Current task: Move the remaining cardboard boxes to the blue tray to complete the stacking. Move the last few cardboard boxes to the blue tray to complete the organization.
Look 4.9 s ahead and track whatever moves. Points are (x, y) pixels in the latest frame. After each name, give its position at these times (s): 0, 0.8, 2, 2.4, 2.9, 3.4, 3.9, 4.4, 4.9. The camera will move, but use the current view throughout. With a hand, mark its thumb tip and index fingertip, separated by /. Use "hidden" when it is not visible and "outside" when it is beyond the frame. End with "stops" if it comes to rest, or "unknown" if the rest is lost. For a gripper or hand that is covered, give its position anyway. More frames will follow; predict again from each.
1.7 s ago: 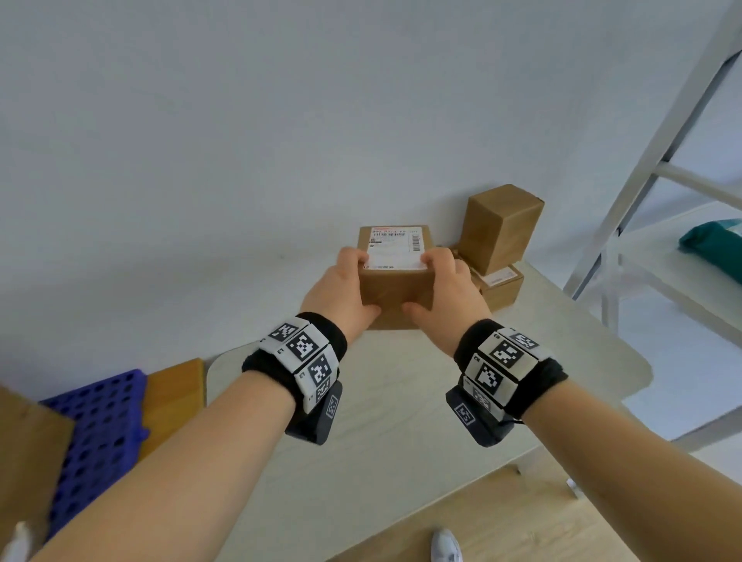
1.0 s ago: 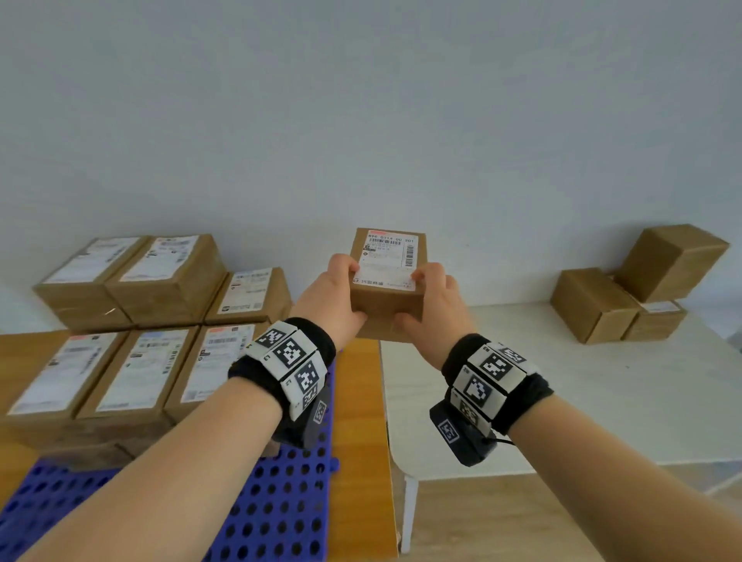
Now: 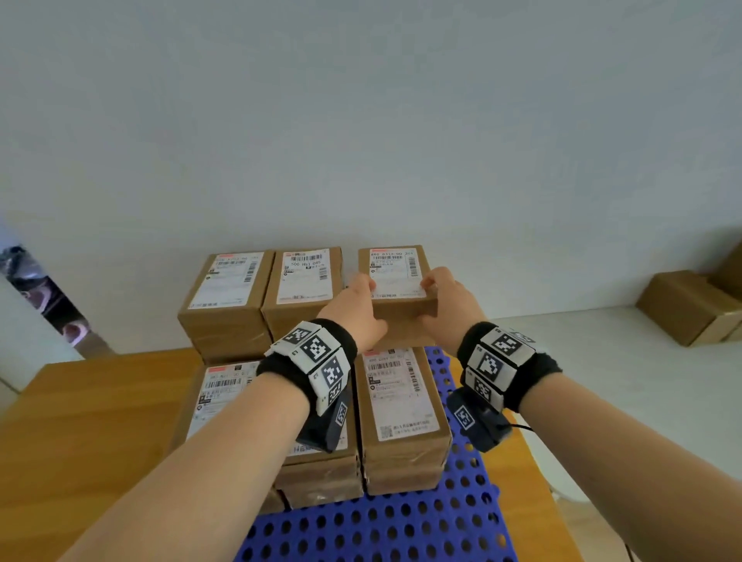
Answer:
small cardboard box with white label: (397, 290) (380, 287) stops
left hand: (380, 319)/(372, 282) (336, 310)/(330, 288) (357, 311)/(352, 280) (394, 300)/(385, 268) (517, 323)/(500, 297) outside outside outside outside
right hand: (427, 314)/(423, 286) (399, 301)/(395, 263) (417, 303)/(399, 269) (436, 305)/(438, 267) (552, 330)/(558, 297) outside outside outside outside

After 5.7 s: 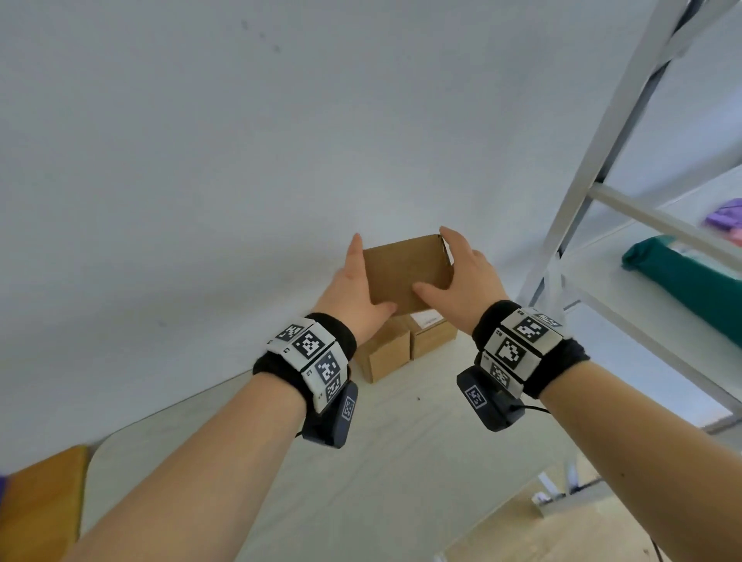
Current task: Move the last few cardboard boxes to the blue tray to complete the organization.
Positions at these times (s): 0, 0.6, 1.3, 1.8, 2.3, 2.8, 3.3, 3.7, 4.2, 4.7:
small cardboard box with white label: (407, 273) (180, 433) outside hidden hidden hidden hidden hidden hidden hidden
left hand: (394, 302)/(354, 233) outside/(18, 544) unknown
right hand: (415, 281)/(440, 226) outside/(153, 542) unknown

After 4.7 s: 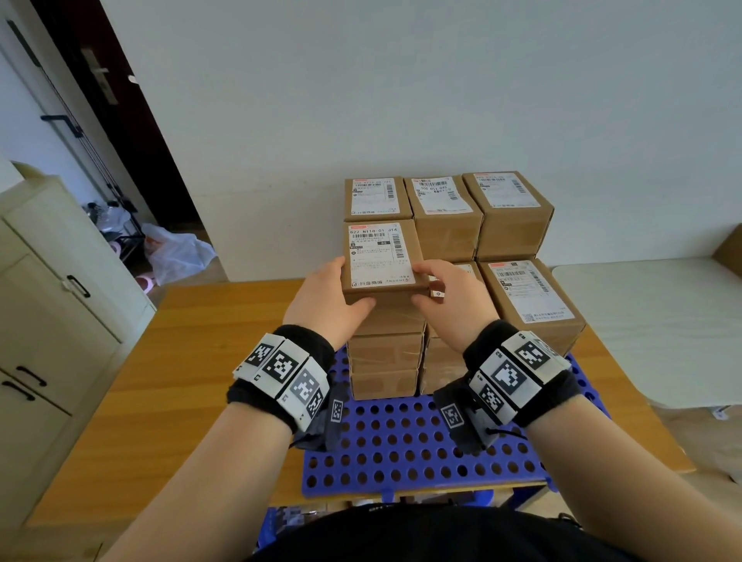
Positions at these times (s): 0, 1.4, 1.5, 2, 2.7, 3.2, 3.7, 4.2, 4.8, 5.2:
small cardboard box with white label: (384, 272) (364, 271) stops
small cardboard box with white label: (730, 248) (730, 248) (730, 248) (730, 248) (730, 248) (722, 264) (707, 272) (721, 255) (685, 231) (636, 210)
left hand: (374, 294)/(345, 253) (698, 352)/(678, 310) outside outside outside outside outside/(737, 241) outside outside/(733, 204) (718, 243)/(671, 180)
right hand: (414, 292)/(412, 259) outside outside outside outside outside outside outside outside outside

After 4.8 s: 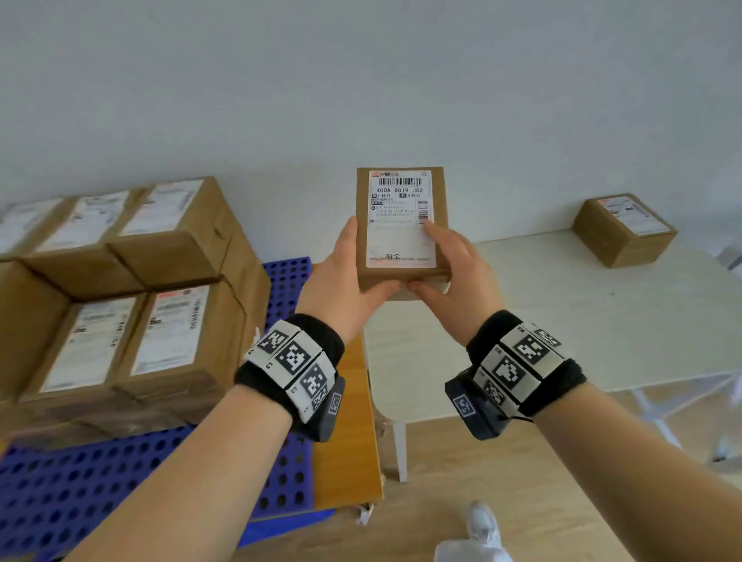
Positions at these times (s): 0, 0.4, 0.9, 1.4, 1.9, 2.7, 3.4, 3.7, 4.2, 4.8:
small cardboard box with white label: (401, 229) (284, 222) (133, 264) (87, 320) (62, 321) (53, 318) (47, 317) stops
left hand: (397, 278)/(358, 213) (269, 279)/(206, 204) (90, 327)/(21, 251) (12, 382)/(7, 319) outside outside outside outside/(8, 306) (290, 397)/(294, 303) (567, 315)/(556, 253)
right hand: (410, 282)/(424, 223) (287, 276)/(292, 209) (101, 327)/(110, 256) (34, 376)/(56, 310) (16, 363)/(35, 309) (17, 358)/(31, 309) outside/(35, 306) (50, 391)/(91, 343) (342, 408)/(374, 353) (633, 329)/(654, 290)

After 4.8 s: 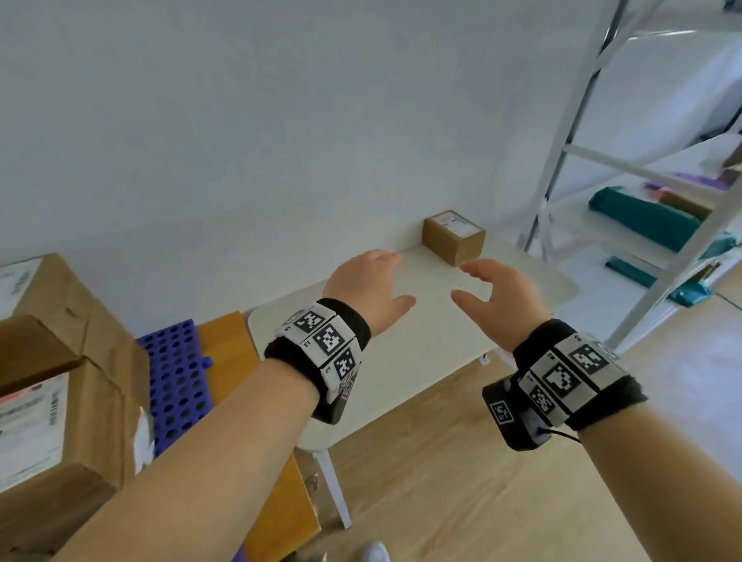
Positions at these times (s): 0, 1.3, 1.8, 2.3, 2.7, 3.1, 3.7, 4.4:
small cardboard box with white label: (453, 236) (449, 236) (446, 242) (384, 260) (308, 279) (219, 324) (7, 402) outside
left hand: (414, 292)/(397, 252) (464, 243)/(442, 224) (451, 244)/(436, 221) (380, 275)/(364, 240) (301, 311)/(271, 260) (211, 369)/(163, 313) outside outside
right hand: (452, 289)/(459, 262) (471, 241)/(470, 222) (467, 244)/(463, 222) (407, 272)/(403, 240) (330, 307)/(325, 252) (245, 356)/(239, 290) (16, 448)/(35, 362) outside/(12, 384)

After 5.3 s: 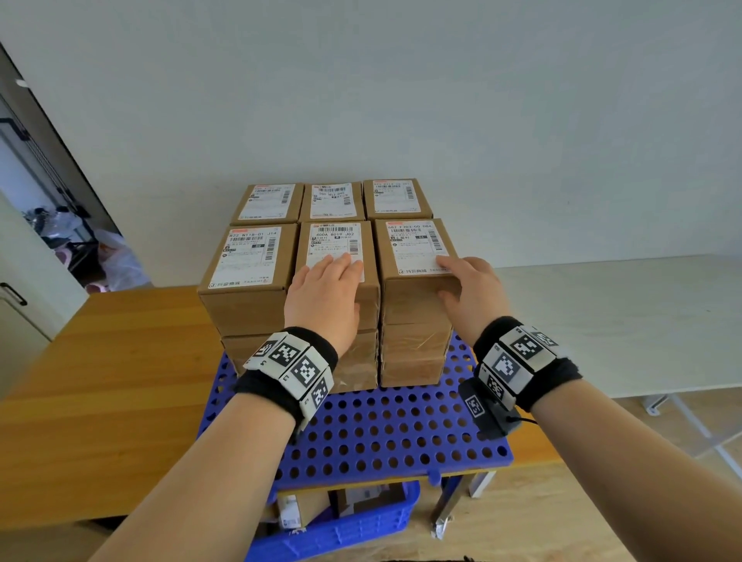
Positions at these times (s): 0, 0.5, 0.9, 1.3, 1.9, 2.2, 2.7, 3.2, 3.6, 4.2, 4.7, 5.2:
left hand: (359, 295)/(359, 250) (365, 294)/(357, 246) (319, 295)/(286, 247) (316, 301)/(285, 248) (269, 272)/(249, 254) (231, 271)/(195, 267) (237, 285)/(222, 286) (246, 307)/(222, 311) (246, 315)/(223, 315) (261, 350)/(228, 354) (268, 357)/(223, 351) (271, 363)/(225, 355)
right hand: (442, 287)/(440, 254) (405, 300)/(399, 248) (372, 307)/(379, 248) (368, 312)/(365, 256) (408, 279)/(424, 245) (433, 273)/(470, 248) (430, 284)/(461, 267) (426, 298)/(446, 289) (434, 299)/(443, 292) (425, 348)/(441, 346) (354, 357)/(343, 347) (403, 378)/(401, 371)

